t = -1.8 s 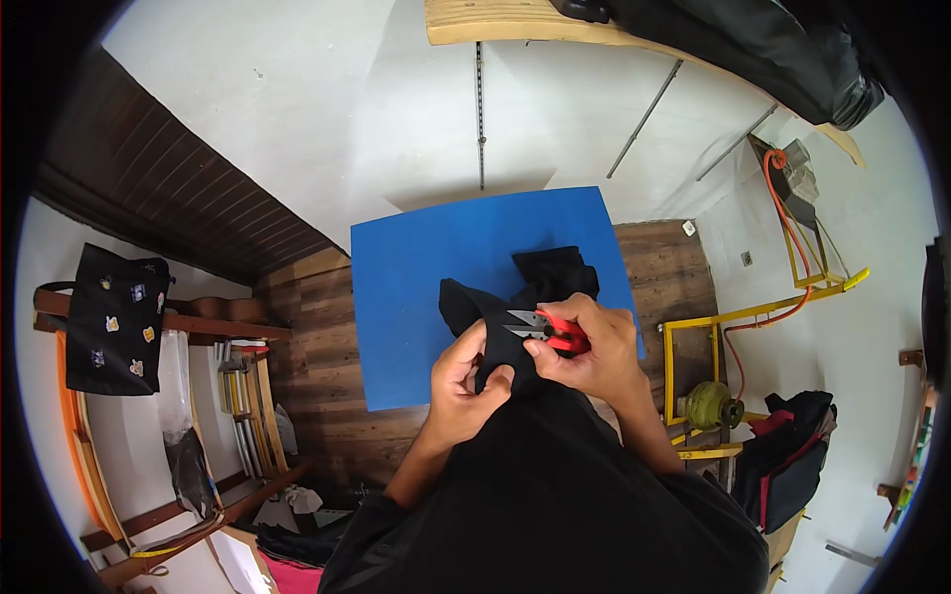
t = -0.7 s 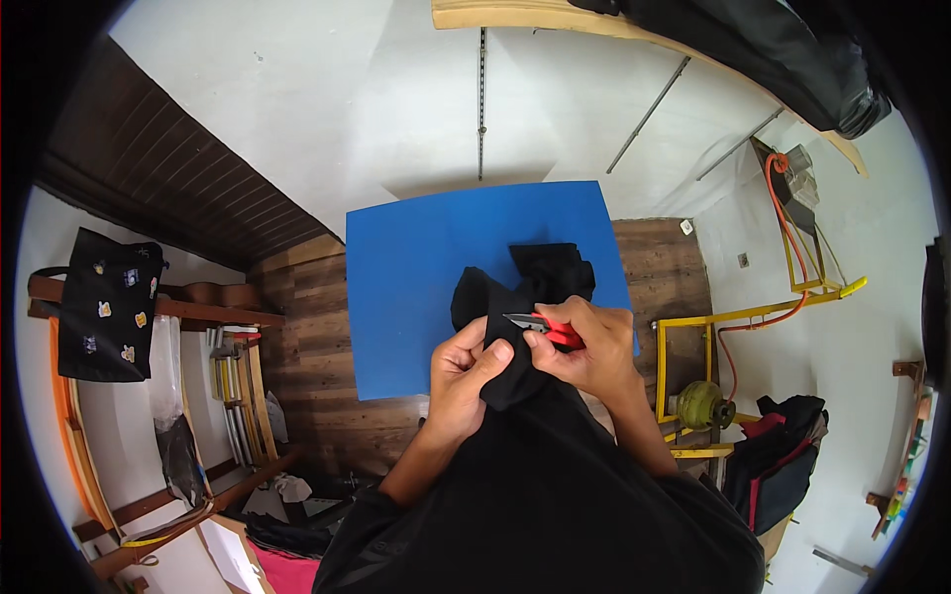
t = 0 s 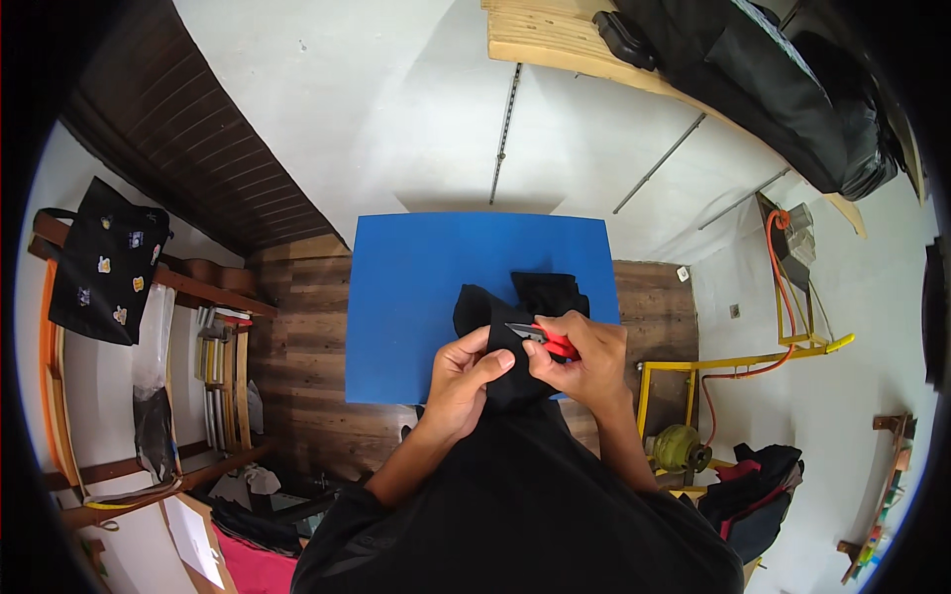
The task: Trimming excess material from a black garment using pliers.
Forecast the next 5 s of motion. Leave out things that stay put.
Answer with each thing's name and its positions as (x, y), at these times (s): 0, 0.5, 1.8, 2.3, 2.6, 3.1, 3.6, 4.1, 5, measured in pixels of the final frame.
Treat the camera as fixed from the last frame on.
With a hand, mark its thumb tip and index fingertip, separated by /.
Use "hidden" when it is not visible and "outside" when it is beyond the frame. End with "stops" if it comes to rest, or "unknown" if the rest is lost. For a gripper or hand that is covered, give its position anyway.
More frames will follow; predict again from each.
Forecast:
red-handled thread snips: (544, 339) (545, 355) (538, 347) (545, 338) (541, 352) stops
black garment: (513, 318) (526, 329) (527, 321) (528, 320) (530, 326) (530, 329) (531, 333) (528, 338) (523, 335)
left hand: (510, 357)/(522, 329) (516, 365)/(526, 341) (506, 349)/(514, 333) (517, 376)/(523, 338) (512, 357)/(519, 341) (518, 378)/(523, 347) (506, 362)/(518, 346) (512, 379)/(519, 361) (519, 389)/(513, 361)
right hand: (526, 344)/(544, 321) (530, 357)/(548, 338) (522, 350)/(539, 327) (531, 341)/(550, 322) (526, 355)/(546, 332) (532, 355)/(549, 335) (528, 366)/(547, 344) stops

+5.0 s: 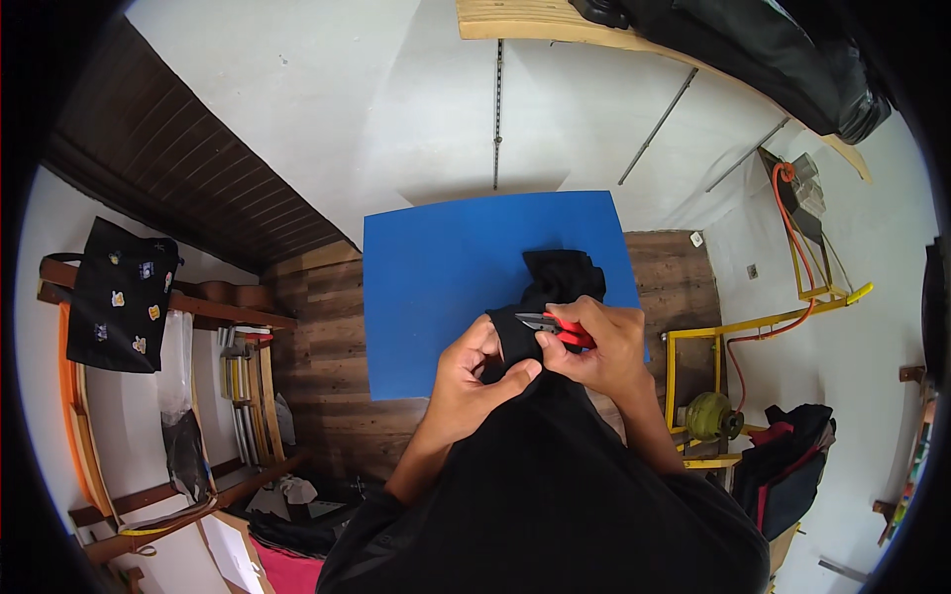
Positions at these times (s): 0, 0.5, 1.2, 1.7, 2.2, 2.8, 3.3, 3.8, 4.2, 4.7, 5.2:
red-handled thread snips: (556, 327) (564, 323) (563, 306) (591, 277) (553, 319) (551, 336) (565, 336) stops
black garment: (535, 306) (533, 316) (528, 312) (537, 315) (526, 327) (541, 314) (549, 311) stops
left hand: (537, 361)/(527, 333) (537, 351)/(514, 341) (541, 356)/(511, 344) (539, 352)/(510, 341) (509, 323)/(522, 303) (528, 367)/(528, 318) (530, 347)/(540, 330) (547, 375)/(547, 330) (534, 357)/(540, 335) (536, 363)/(546, 339) (539, 354)/(546, 329)
right hand: (541, 332)/(558, 307) (519, 336)/(533, 298) (533, 316)/(541, 304) (567, 288)/(565, 296) (542, 332)/(556, 308) (541, 345)/(561, 332) (551, 346)/(570, 334) (554, 349)/(575, 339) (552, 351)/(571, 339) (554, 350)/(579, 341) (553, 350)/(570, 333)

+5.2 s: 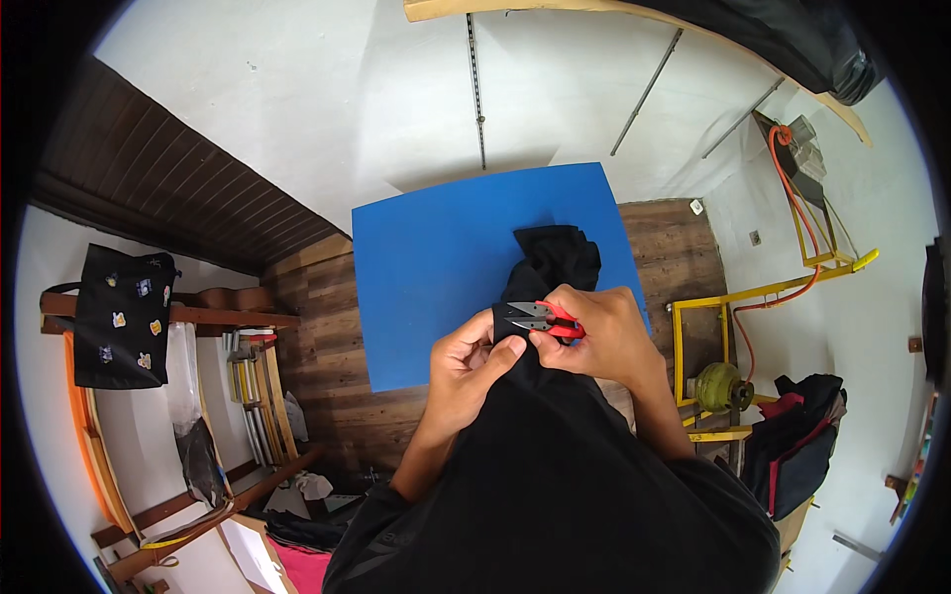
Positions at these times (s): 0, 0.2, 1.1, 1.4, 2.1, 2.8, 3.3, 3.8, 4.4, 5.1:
red-handled thread snips: (547, 319) (547, 318) (551, 302) (545, 301) (536, 288) (537, 310) (537, 311) (538, 304) (532, 297) (538, 314)
black garment: (532, 291) (533, 291) (526, 283) (523, 282) (508, 267) (515, 287) (514, 286) (512, 278) (507, 273) (512, 286)
left hand: (520, 339)/(527, 313) (520, 340)/(526, 316) (518, 332)/(520, 313) (523, 349)/(521, 292) (500, 326)/(504, 271) (507, 346)/(518, 300) (508, 327)/(518, 306) (514, 348)/(521, 308) (515, 329)/(519, 293) (515, 339)/(521, 305)
right hand: (537, 333)/(554, 315) (541, 331)/(558, 314) (542, 315)/(561, 301) (539, 313)/(555, 300) (523, 300)/(549, 280) (530, 320)/(550, 311) (531, 324)/(550, 312) (532, 314)/(551, 303) (525, 308)/(541, 293) (530, 324)/(544, 308)

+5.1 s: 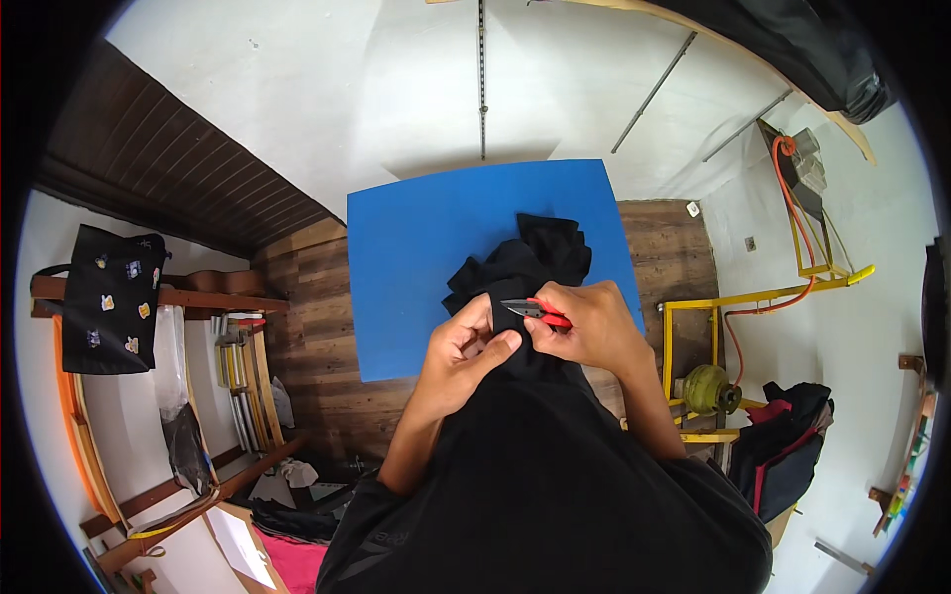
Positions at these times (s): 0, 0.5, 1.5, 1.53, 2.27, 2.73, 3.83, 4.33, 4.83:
red-handled thread snips: (539, 312) (543, 326) (560, 333) (561, 332) (547, 330) (539, 319) (537, 297) (540, 304) (547, 306)
black garment: (516, 282) (522, 295) (539, 307) (540, 306) (523, 302) (511, 292) (508, 292) (512, 283) (523, 278)
left hand: (517, 336)/(523, 301) (515, 341)/(524, 323) (535, 368)/(546, 335) (537, 370)/(548, 334) (528, 367)/(531, 322) (508, 340)/(516, 313) (497, 337)/(519, 294) (512, 325)/(525, 300) (521, 318)/(535, 301)
right hand: (531, 321)/(546, 306) (533, 337)/(553, 323) (550, 343)/(571, 329) (550, 343)/(572, 328) (535, 343)/(561, 327) (529, 329)/(548, 318) (529, 308)/(548, 294) (533, 314)/(551, 302) (542, 315)/(560, 304)

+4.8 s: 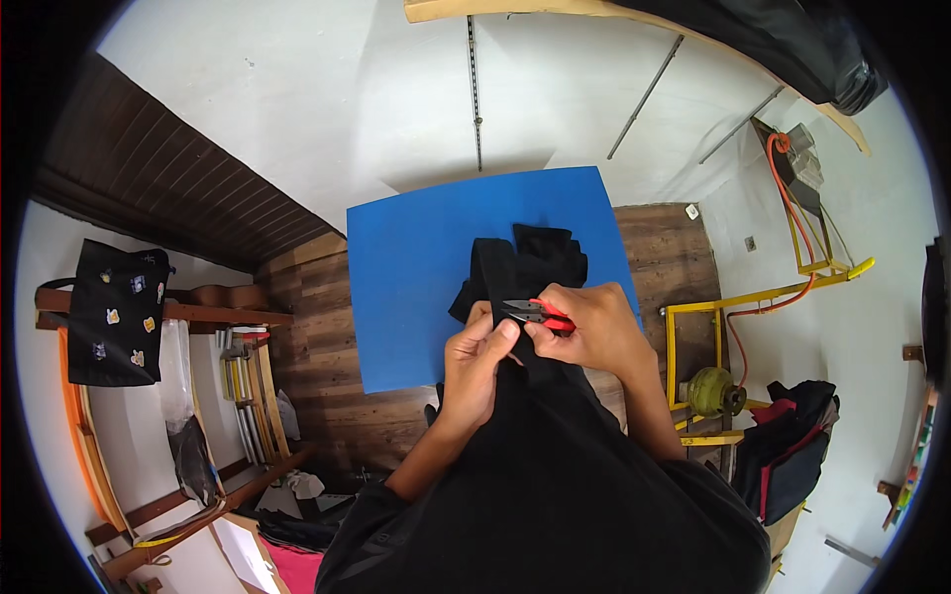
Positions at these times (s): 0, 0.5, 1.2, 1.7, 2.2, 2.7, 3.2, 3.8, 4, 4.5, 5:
red-handled thread snips: (539, 315) (545, 309) (560, 316) (554, 324) (554, 315) (547, 318) (546, 308) (580, 286) (609, 281) (806, 334) (756, 294)
black garment: (514, 288) (518, 287) (524, 296) (524, 297) (517, 297) (516, 294) (516, 285) (516, 282) (535, 292) (611, 262) (572, 311)
left hand: (513, 327)/(527, 310) (520, 353)/(533, 312) (538, 344)/(545, 316) (532, 331)/(534, 315) (537, 353)/(541, 321) (519, 327)/(515, 307) (524, 326)/(519, 311) (555, 332)/(563, 292) (556, 308)/(561, 274) (498, 209)/(476, 156) (451, 307)/(446, 282)
right hand: (535, 323)/(552, 312) (540, 319)/(557, 308) (549, 329)/(571, 316) (544, 336)/(563, 324) (543, 328)/(563, 316) (542, 330)/(555, 315) (537, 318)/(554, 306) (555, 298)/(571, 267) (581, 288)/(585, 279) (781, 319)/(790, 299) (749, 277)/(742, 277)

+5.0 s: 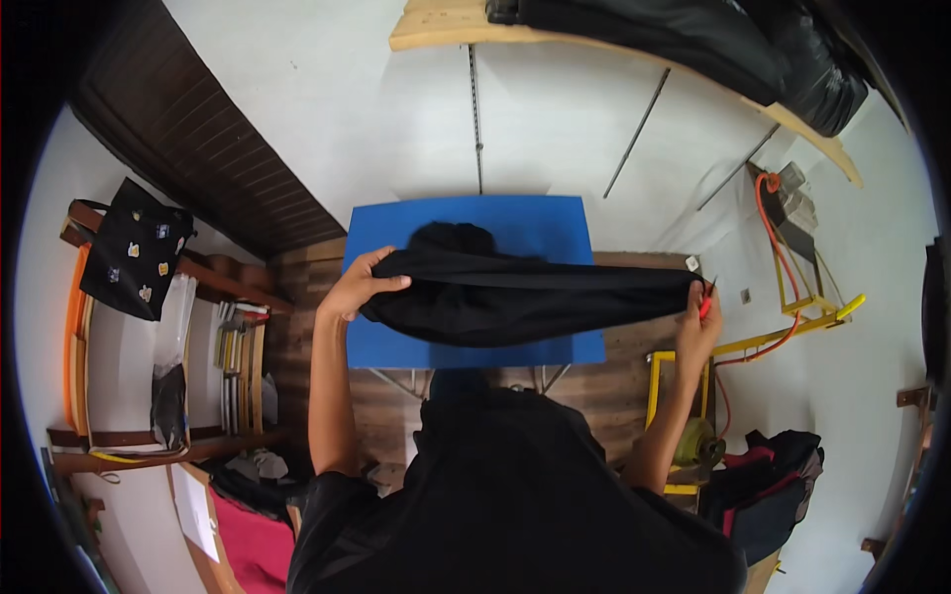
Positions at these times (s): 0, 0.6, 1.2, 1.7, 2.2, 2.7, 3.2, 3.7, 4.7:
red-handled thread snips: (706, 303) (641, 298) (635, 290) (639, 269) (629, 256) (611, 284) (741, 442) (717, 326) hidden
black garment: (505, 294) (500, 308) (506, 304) (508, 295) (506, 291) (508, 289) (480, 339) (446, 343) (480, 355)
left hand: (404, 278)/(406, 260) (380, 452)/(400, 418) outside (422, 557)/outside (518, 475)/(632, 497) (538, 282)/(535, 275) (464, 280)/(470, 272) (411, 203)/(429, 182) (506, 359)/(495, 371)
right hand: (696, 283)/(691, 286) (636, 275)/(619, 271) (630, 269)/(615, 269) (628, 250)/(617, 253) (620, 235)/(611, 238) (589, 286)/(585, 286) (729, 457)/(713, 455) (701, 325)/(693, 306) (569, 286)/(579, 281)

